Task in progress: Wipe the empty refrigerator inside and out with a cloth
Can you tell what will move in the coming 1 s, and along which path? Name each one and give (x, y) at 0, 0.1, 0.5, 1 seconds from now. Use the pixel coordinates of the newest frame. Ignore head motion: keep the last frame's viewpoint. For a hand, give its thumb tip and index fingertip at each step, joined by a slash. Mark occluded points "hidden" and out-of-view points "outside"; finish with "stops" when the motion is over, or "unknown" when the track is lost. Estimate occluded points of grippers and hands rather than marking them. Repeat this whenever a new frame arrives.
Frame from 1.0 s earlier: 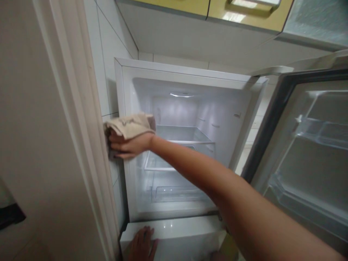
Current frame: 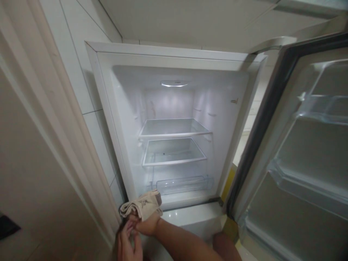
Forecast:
brown and beige patterned cloth: (141, 207) (148, 205) (190, 205) (204, 212)
left hand: (133, 234)/(132, 224) (138, 219)/(135, 211) (175, 219)/(179, 203) (191, 212)/(185, 207)
right hand: (128, 222)/(128, 221) (134, 226)/(133, 225) (176, 225)/(172, 209) (200, 214)/(194, 205)

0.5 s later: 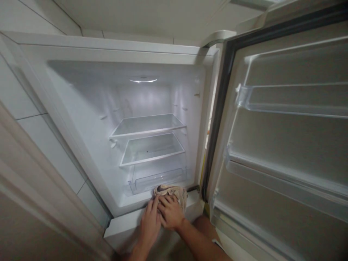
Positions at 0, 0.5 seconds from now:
brown and beige patterned cloth: (171, 196) (182, 200)
left hand: (156, 212)/(160, 197) (169, 203)/(166, 199)
right hand: (157, 217)/(154, 204) (178, 203)/(172, 196)

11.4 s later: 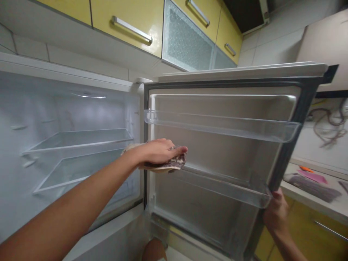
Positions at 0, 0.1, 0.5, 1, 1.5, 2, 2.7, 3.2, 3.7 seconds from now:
brown and beige patterned cloth: (162, 162) (167, 157) (173, 158) (175, 164) (182, 155) (197, 179) (181, 172) (182, 169) (155, 164)
refrigerator door with clear racks: hidden (212, 165) (204, 164) (211, 165) (211, 165) (211, 165) (205, 161) (205, 159) (206, 164)
left hand: (190, 149)/(171, 162) (186, 137)/(171, 157) (186, 135)/(174, 152) (182, 183)/(182, 154) (177, 149)/(185, 141) (212, 172)/(205, 161) (219, 191)/(198, 171) (227, 192)/(215, 176) (189, 184)/(177, 161)

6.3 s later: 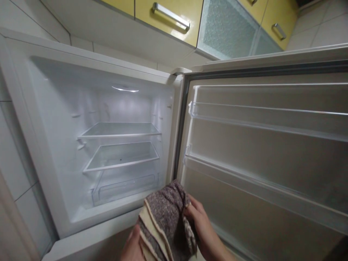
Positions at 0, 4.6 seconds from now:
left hand: (146, 218)/(153, 207) (125, 193)/(128, 177)

